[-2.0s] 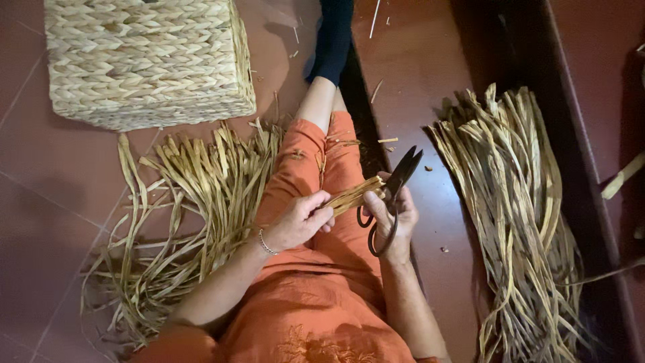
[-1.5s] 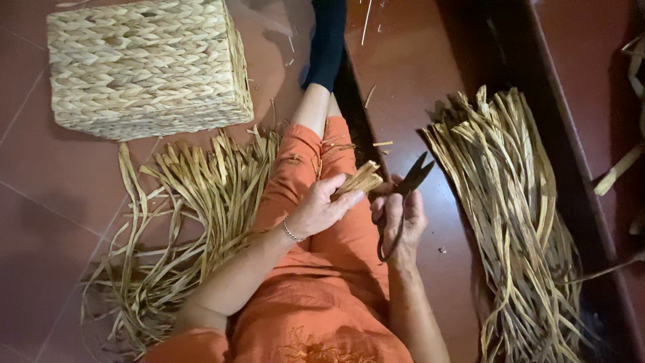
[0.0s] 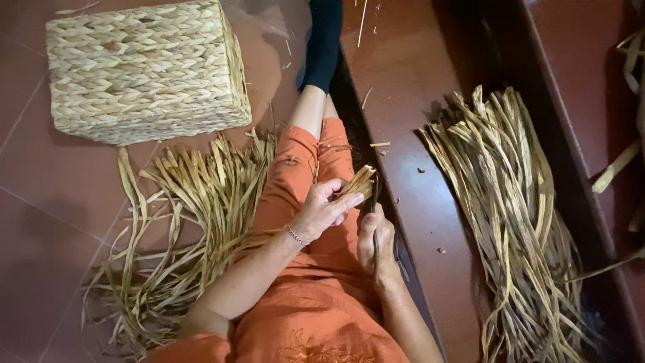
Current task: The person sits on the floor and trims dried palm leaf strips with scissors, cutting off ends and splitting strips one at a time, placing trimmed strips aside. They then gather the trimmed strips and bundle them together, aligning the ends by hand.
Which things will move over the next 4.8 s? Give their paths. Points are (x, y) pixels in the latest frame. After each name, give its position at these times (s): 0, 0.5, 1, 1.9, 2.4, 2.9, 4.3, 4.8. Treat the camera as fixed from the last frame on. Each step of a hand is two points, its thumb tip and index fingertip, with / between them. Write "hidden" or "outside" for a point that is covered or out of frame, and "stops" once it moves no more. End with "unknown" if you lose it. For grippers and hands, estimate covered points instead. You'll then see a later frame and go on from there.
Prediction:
black metal scissors: (376, 212) (382, 198) (379, 205) (389, 204) (399, 209) (408, 206) (484, 287) (438, 240)
small bunch of dried leaf strips: (345, 194) (338, 200) (329, 213) (329, 215) (330, 217) (325, 219) (334, 184) (321, 213)
left hand: (358, 196)/(356, 200) (355, 187)/(360, 192) (361, 194)/(359, 193) (361, 198)/(361, 201) (361, 201)/(364, 198) (361, 207)/(359, 196) (276, 122)/(285, 120) (336, 165)/(345, 169)
right hand: (371, 214)/(360, 208) (380, 207)/(374, 191) (377, 215)/(373, 193) (398, 210)/(372, 201) (379, 205)/(381, 203) (390, 199)/(387, 204) (476, 267)/(468, 275) (446, 237)/(436, 226)

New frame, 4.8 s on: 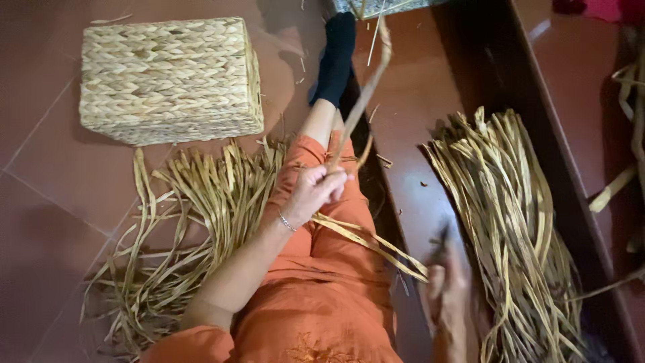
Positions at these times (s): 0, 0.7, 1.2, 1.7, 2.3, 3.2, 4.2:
black metal scissors: (439, 254) (383, 230) (437, 228) (464, 224) (463, 227) (351, 230) (539, 267)
small bunch of dried leaf strips: (328, 220) (341, 222) (341, 229) (338, 228) (338, 229) (321, 208) (515, 235)
left hand: (344, 174)/(352, 178) (364, 208)/(365, 211) (357, 207)/(366, 201) (350, 219)/(359, 205) (350, 216)/(360, 203) (284, 157)/(294, 153) (304, 180)/(308, 172)
right hand: (447, 251)/(438, 241) (381, 237)/(373, 220) (439, 243)/(422, 207) (443, 229)/(452, 202) (450, 225)/(448, 208) (348, 234)/(351, 219) (568, 280)/(560, 262)

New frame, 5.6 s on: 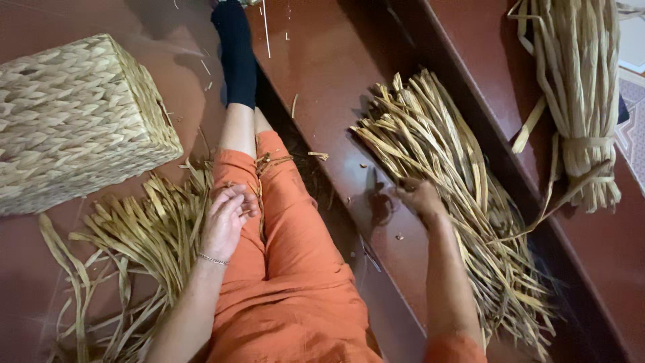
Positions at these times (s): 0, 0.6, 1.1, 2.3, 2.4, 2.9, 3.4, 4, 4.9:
black metal scissors: (388, 194) (378, 187) (352, 173) (346, 151) stops
thick bundle of dried leaf strips: hidden hidden hidden (430, 197) (431, 196) (423, 196) (427, 203) (422, 218) (425, 211)
left hand: (238, 197)/(242, 190) (222, 193)/(225, 186) (273, 190)/(279, 185) (389, 167)/(373, 156) (394, 162)/(387, 169) (385, 161)/(379, 154) (381, 168)/(378, 161) (363, 178)/(369, 176) (355, 178)/(358, 175)
right hand: (392, 192)/(399, 181) (378, 197)/(385, 180) (348, 192)/(353, 164) (407, 114)/(417, 111) (396, 129)/(405, 121) (422, 104)/(424, 108) (406, 140)/(413, 141) (371, 176)/(369, 167) (391, 178)/(394, 147)

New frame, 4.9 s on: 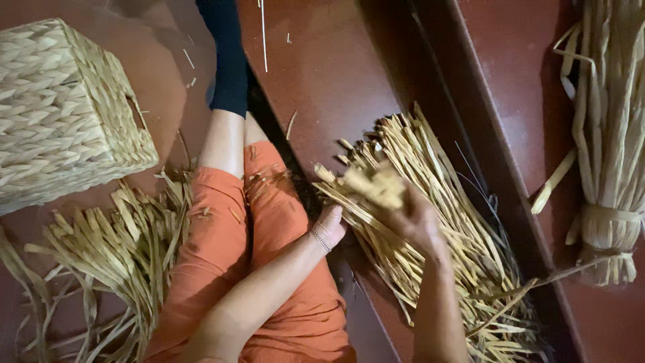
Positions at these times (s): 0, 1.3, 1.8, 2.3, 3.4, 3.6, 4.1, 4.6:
thick bundle of dried leaf strips: (423, 247) (418, 262) (404, 275) (402, 273) (399, 270) (396, 272) (394, 267) (400, 266)
left hand: (351, 197)/(355, 193) (310, 178)/(337, 173) (333, 216)/(350, 204) (314, 198)/(332, 183) (342, 207)/(348, 204) (338, 197)/(347, 195) (337, 194)/(342, 189) (367, 205)/(367, 198)
right hand: (392, 209)/(399, 174) (352, 227)/(379, 191) (331, 264)/(341, 209) (327, 262)/(334, 210) (333, 248)/(359, 198) (347, 266)/(380, 215) (354, 234)/(372, 203) (358, 244)/(381, 220)

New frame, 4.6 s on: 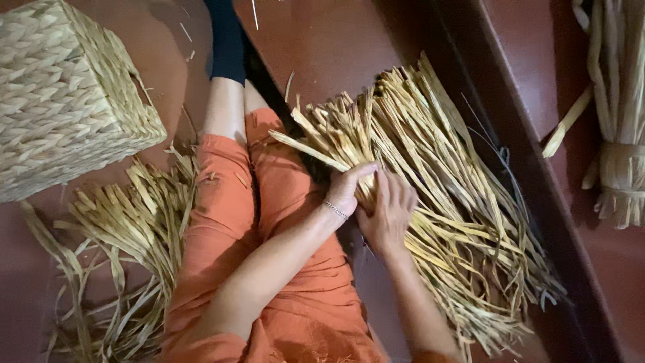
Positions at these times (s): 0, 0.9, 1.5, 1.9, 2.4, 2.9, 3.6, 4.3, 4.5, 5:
thick bundle of dried leaf strips: (408, 222) (364, 180) (272, 210) (209, 231) (128, 257) (212, 243) (204, 247) (202, 250) (204, 248) (204, 242)
long single dried leaf strip: hidden (504, 241) (498, 226) (504, 193) (494, 192) stops
left hand: (372, 165)/(373, 159) (303, 113)/(316, 108) unknown
right hand: (364, 203)/(385, 174) (468, 227)/(485, 227) (491, 199)/(508, 195) (474, 205)/(479, 197) (403, 194)/(403, 190) (382, 192)/(363, 149) (361, 168)/(333, 148) (333, 194)/(311, 170) (354, 186)/(324, 163) (351, 183)/(327, 155)

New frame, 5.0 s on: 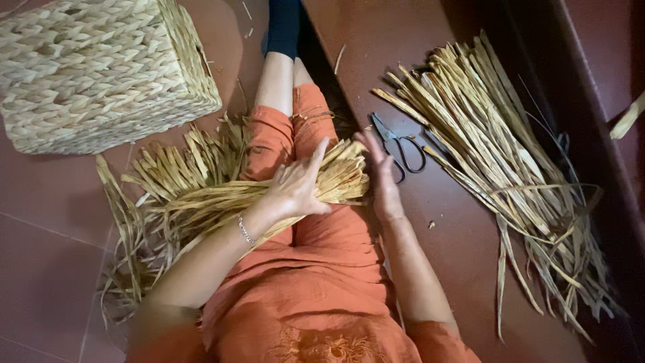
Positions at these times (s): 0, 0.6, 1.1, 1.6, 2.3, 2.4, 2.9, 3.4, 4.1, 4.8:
left hand: (325, 216)/(321, 136) (322, 221)/(312, 150) (320, 184)/(311, 159) (309, 174)/(305, 167) (296, 185)/(299, 155) (303, 196)/(301, 146) (327, 212)/(310, 162) (334, 226)/(326, 152) (329, 218)/(319, 147) (319, 204)/(314, 150)
right hand: (395, 157)/(371, 132) (376, 156)/(374, 149) (361, 149)/(361, 139) (360, 149)/(362, 139) (306, 194)/(307, 164) (311, 194)/(309, 167) (338, 158)/(346, 145) (344, 153)/(349, 151) (369, 152)/(350, 138) (466, 177)/(471, 179)

